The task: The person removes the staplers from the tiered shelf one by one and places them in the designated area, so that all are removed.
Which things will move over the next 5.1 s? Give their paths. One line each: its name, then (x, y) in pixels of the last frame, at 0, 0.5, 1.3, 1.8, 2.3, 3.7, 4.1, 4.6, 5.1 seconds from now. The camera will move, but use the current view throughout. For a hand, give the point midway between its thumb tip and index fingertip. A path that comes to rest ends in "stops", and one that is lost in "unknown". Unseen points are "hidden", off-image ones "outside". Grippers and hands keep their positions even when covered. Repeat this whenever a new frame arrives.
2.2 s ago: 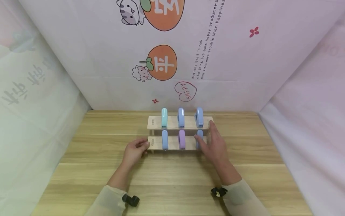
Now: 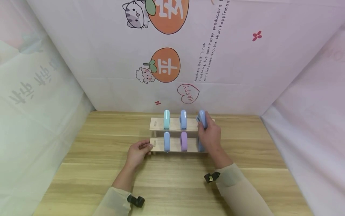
blue stapler: (202, 119) (206, 119) (216, 119) (221, 120) (226, 122) (228, 127) stops
right hand: (206, 116) (210, 116) (220, 117) (226, 118) (230, 120) (231, 125) (230, 126) stops

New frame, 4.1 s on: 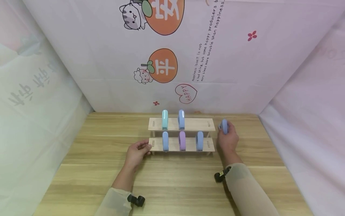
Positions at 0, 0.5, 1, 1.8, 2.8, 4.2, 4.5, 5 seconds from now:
right hand: (228, 125) (228, 126) (229, 127) (228, 122) (219, 115) (197, 116) (192, 117) (187, 119)

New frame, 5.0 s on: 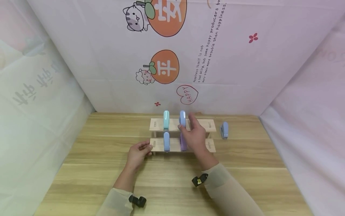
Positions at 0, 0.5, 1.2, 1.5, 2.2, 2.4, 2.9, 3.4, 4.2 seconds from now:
blue stapler: (183, 119) (183, 119) (184, 120) (184, 120) (189, 119) (191, 118) (196, 118) (201, 117) (210, 117)
right hand: (188, 119) (186, 119) (188, 119) (188, 119) (194, 119) (196, 118) (201, 117) (206, 117) (215, 117)

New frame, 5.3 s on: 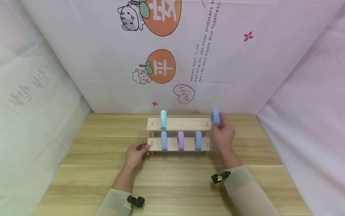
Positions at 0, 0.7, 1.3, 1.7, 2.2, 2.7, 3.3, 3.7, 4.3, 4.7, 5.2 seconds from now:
blue stapler: (216, 117) (219, 119) (224, 119) (228, 120) (232, 122) (233, 124) (233, 127) stops
right hand: (221, 117) (224, 119) (229, 119) (233, 120) (238, 123) (238, 125) (238, 128) stops

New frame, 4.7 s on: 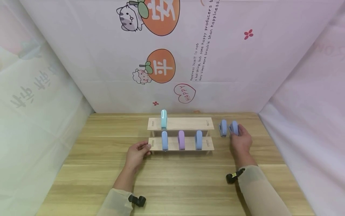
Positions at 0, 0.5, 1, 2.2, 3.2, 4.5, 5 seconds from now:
right hand: (240, 129) (240, 128) (242, 125) (226, 115) (210, 113) (186, 114) (177, 116)

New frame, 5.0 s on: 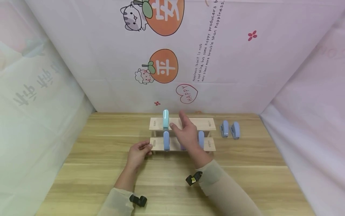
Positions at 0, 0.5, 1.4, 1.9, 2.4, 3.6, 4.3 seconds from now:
mint green stapler: (165, 119) (165, 119) (165, 118) (166, 119) (167, 118) (177, 116) (186, 115)
right hand: (179, 117) (172, 120) (169, 119) (170, 118) (172, 118) (182, 116) (191, 116)

